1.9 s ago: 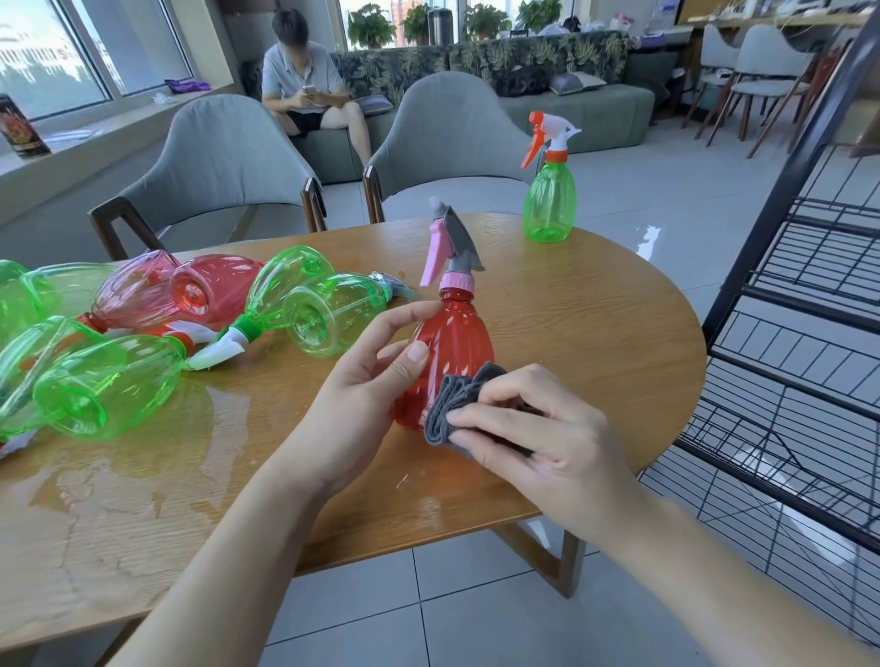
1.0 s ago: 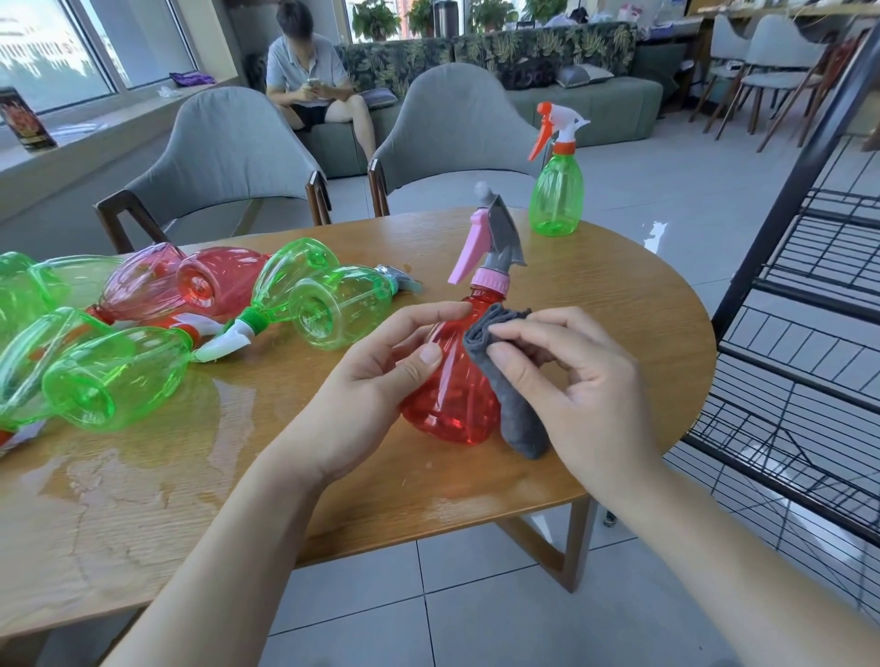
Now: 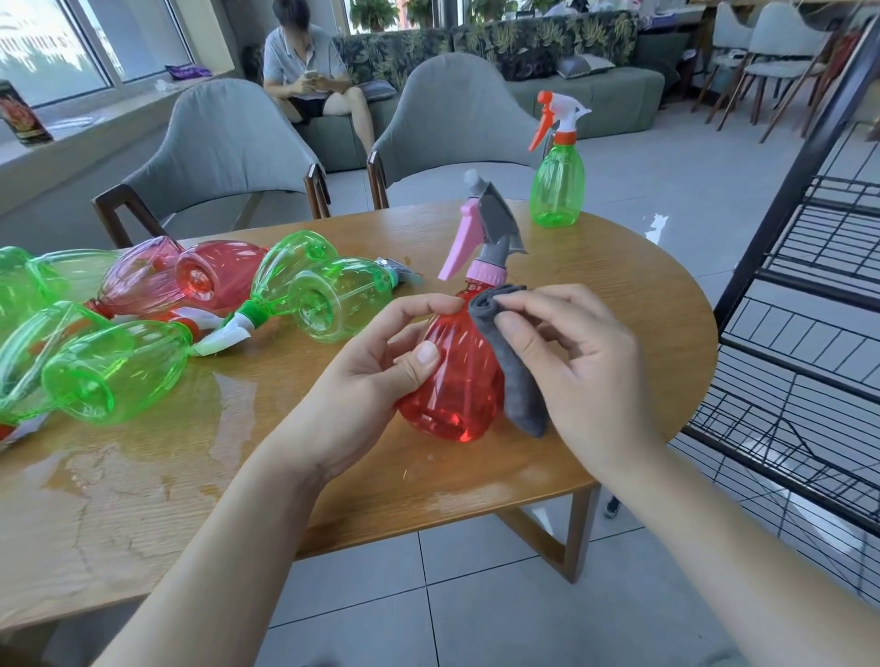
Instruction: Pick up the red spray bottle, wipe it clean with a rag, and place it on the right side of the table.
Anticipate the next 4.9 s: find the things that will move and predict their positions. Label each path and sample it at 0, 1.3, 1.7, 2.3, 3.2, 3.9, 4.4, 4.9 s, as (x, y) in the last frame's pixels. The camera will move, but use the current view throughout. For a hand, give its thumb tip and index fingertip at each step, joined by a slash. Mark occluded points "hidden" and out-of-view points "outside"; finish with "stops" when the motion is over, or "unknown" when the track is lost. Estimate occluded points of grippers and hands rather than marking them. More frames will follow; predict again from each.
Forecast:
red spray bottle with pink trigger: (461, 355) (447, 345) (455, 353) (452, 336) (458, 358) (451, 338) (444, 352) (451, 361)
dark gray rag: (514, 360) (476, 383) (506, 376) (461, 395) (506, 382) (455, 396) (487, 389) (499, 385)
left hand: (433, 347)/(456, 312) (435, 336)/(442, 298) (439, 348)/(453, 305) (433, 322)/(449, 296) (432, 349)/(456, 305) (442, 333)/(447, 294) (430, 343)/(442, 302) (431, 350)/(455, 314)
right hand: (508, 322)/(500, 301) (471, 384)/(470, 358) (502, 347)/(494, 321) (459, 414)/(455, 395) (503, 346)/(494, 328) (456, 412)/(449, 394) (478, 364)/(472, 340) (486, 366)/(486, 333)

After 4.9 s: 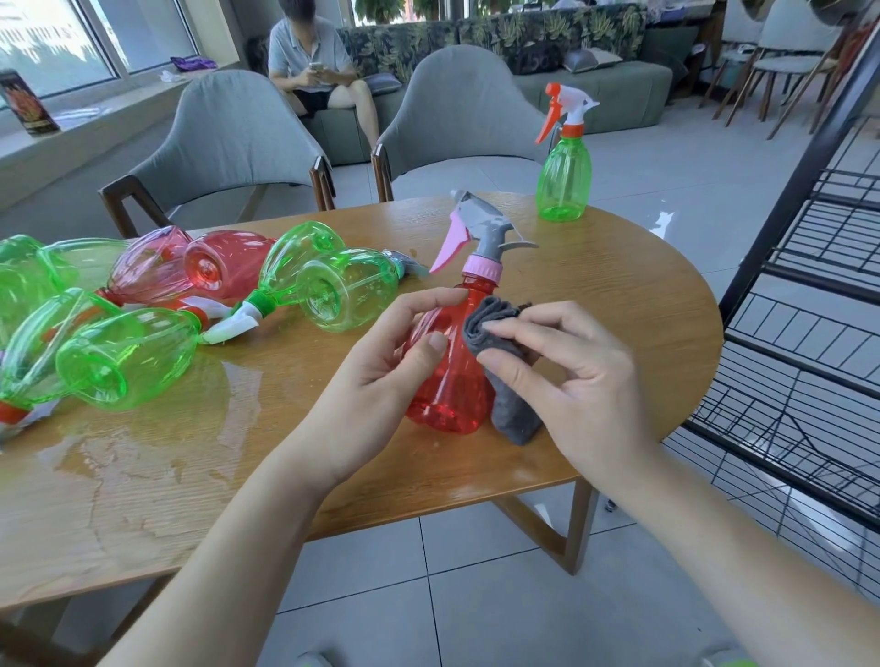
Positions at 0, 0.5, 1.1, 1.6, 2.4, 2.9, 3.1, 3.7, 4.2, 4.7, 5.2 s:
red spray bottle with pink trigger: (458, 349) (453, 338) (457, 351) (457, 359) (449, 337) (449, 355) (454, 359) (435, 335) (455, 362) (448, 359) (435, 337)
dark gray rag: (505, 374) (472, 397) (487, 392) (508, 386) (478, 394) (503, 383) (510, 381) (458, 398) (515, 371) (499, 388) (458, 394)
left hand: (438, 338)/(462, 303) (443, 329)/(451, 295) (435, 347)/(450, 304) (433, 351)/(457, 309) (436, 326)/(446, 287) (429, 349)/(448, 305) (431, 349)/(457, 313) (419, 328)/(429, 291) (428, 350)/(449, 309) (424, 344)/(450, 307) (417, 332)/(430, 292)
right hand: (493, 355)/(492, 323) (468, 421)/(464, 397) (480, 387)/(477, 362) (498, 354)/(494, 328) (477, 410)/(474, 386) (497, 346)/(487, 323) (501, 345)/(492, 322) (461, 409)/(454, 395) (504, 325)/(495, 300) (487, 357)/(480, 333) (463, 409)/(457, 391)

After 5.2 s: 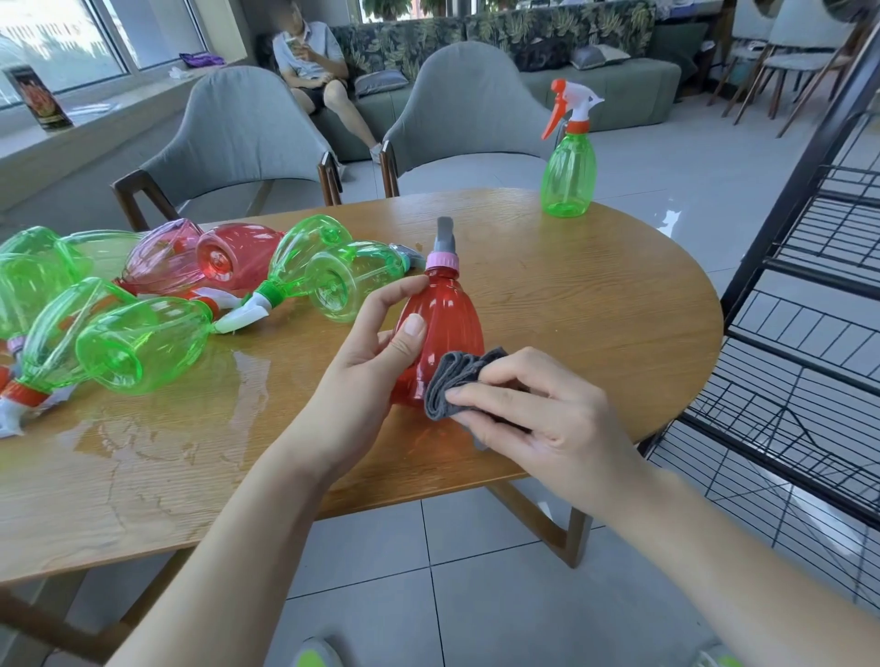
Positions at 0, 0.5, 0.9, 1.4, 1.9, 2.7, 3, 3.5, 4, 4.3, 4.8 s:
red spray bottle with pink trigger: (440, 326) (448, 351) (448, 349) (433, 326) (447, 353) (440, 330) (429, 336) (443, 349) (437, 339) (430, 334) (450, 356)
dark gray rag: (462, 381) (504, 365) (500, 373) (455, 388) (504, 361) (451, 381) (475, 390) (495, 374) (477, 387) (459, 383) (504, 365)
left hand: (423, 320)/(436, 283) (428, 343)/(444, 298) (438, 346)/(449, 299) (421, 323)/(427, 286) (424, 346)/(441, 300) (422, 314)/(438, 291) (417, 318)/(425, 288) (430, 334)/(446, 301) (415, 320)/(434, 292) (418, 318)/(421, 290) (426, 341)/(446, 304)
right hand: (467, 395)/(461, 378) (498, 326)/(489, 302) (489, 340)/(486, 313) (452, 407)/(450, 386) (493, 317)/(486, 289) (455, 395)/(449, 379) (471, 382)/(466, 364) (491, 344)/(480, 325) (473, 376)/(466, 360) (462, 396)/(456, 382) (501, 319)/(492, 294)

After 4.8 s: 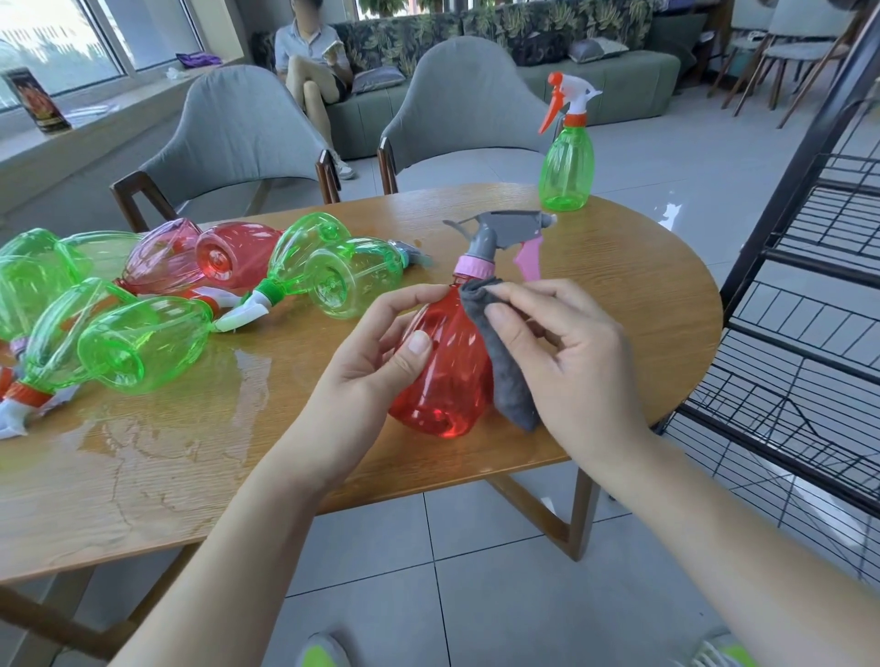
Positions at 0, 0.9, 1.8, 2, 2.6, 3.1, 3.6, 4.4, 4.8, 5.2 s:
red spray bottle with pink trigger: (450, 349) (425, 327) (431, 346) (428, 346) (433, 351) (435, 352) (445, 312) (479, 269) (447, 274) (466, 279)
dark gray rag: (503, 358) (446, 386) (487, 366) (468, 374) (485, 373) (482, 371) (521, 363) (569, 314) (524, 366) (553, 334)
left hand: (426, 335)/(445, 298) (418, 324)/(418, 281) (409, 334)/(438, 296) (406, 332)/(428, 294) (416, 339)/(435, 294) (417, 337)/(436, 293) (428, 274)/(441, 251) (472, 232)/(463, 228) (433, 231)/(423, 228) (466, 245)/(453, 229)
right hand: (500, 312)/(491, 286) (448, 408)/(442, 385) (484, 347)/(479, 312) (465, 372)/(458, 343) (484, 343)/(475, 311) (481, 353)/(473, 320) (514, 323)/(495, 292) (587, 259)/(587, 241) (523, 311)/(518, 297) (559, 276)/(565, 246)

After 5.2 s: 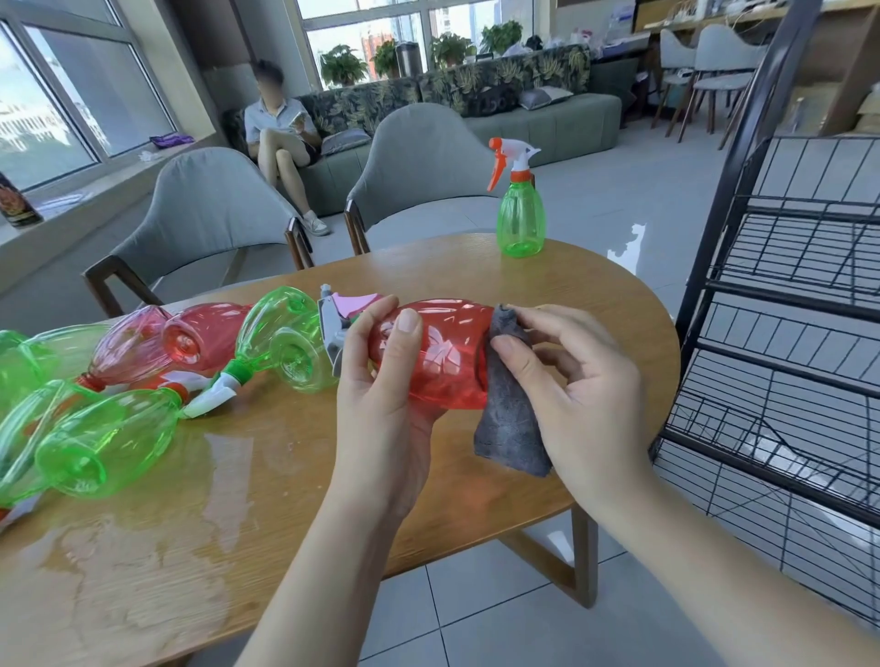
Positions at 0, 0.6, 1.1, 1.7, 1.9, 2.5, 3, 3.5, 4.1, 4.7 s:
red spray bottle with pink trigger: (421, 351) (424, 378) (466, 397) (475, 399) (473, 400) (458, 400) (458, 399) (455, 390) (462, 395) (470, 400)
dark gray rag: (509, 399) (543, 361) (548, 329) (529, 339) (554, 336) (534, 371) (551, 330) (515, 392) (565, 345) (548, 337)
left hand: (414, 322)/(405, 303) (462, 378)/(395, 316) (506, 449)/(466, 350) (516, 444)/(485, 352) (508, 442)/(479, 354) (503, 435)/(457, 350) (505, 438)/(458, 349) (499, 418)/(453, 346) (486, 455)/(477, 361) (488, 449)/(489, 362)
right hand: (506, 342)/(509, 312) (554, 310)/(549, 300) (558, 275)/(562, 260) (526, 295)/(525, 272) (561, 290)/(562, 271) (538, 331)/(539, 315) (574, 285)/(565, 274) (521, 350)/(505, 354) (574, 295)/(545, 284) (563, 285)/(526, 287)

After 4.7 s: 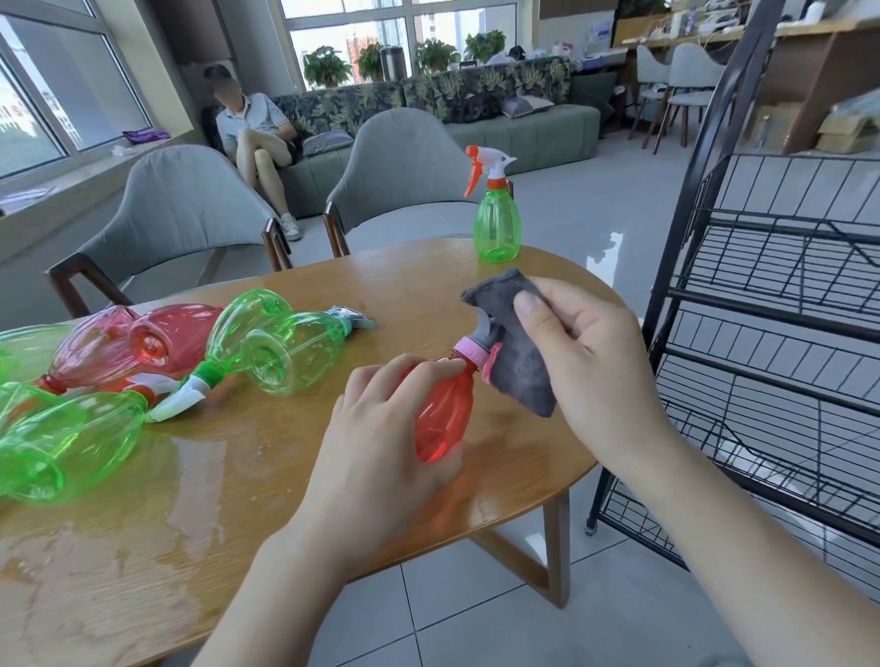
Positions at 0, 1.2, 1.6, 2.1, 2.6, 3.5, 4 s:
red spray bottle with pink trigger: (440, 403) (451, 400) (444, 406) (457, 390) (445, 386) (448, 392) (439, 389)
dark gray rag: (514, 341) (492, 393) (499, 390) (501, 391) (515, 365) (495, 363) (500, 394)
left hand: (457, 451)/(459, 365) (474, 459)/(440, 350) (464, 429)/(432, 347) (486, 452)/(445, 354) (475, 435)/(429, 340) (483, 438)/(437, 343) (469, 432)/(430, 346)
right hand: (528, 292)/(493, 293) (456, 332)/(456, 342) (463, 332)/(459, 331) (472, 319)/(469, 327) (482, 326)/(481, 303) (464, 335)/(459, 335) (482, 344)/(490, 333)

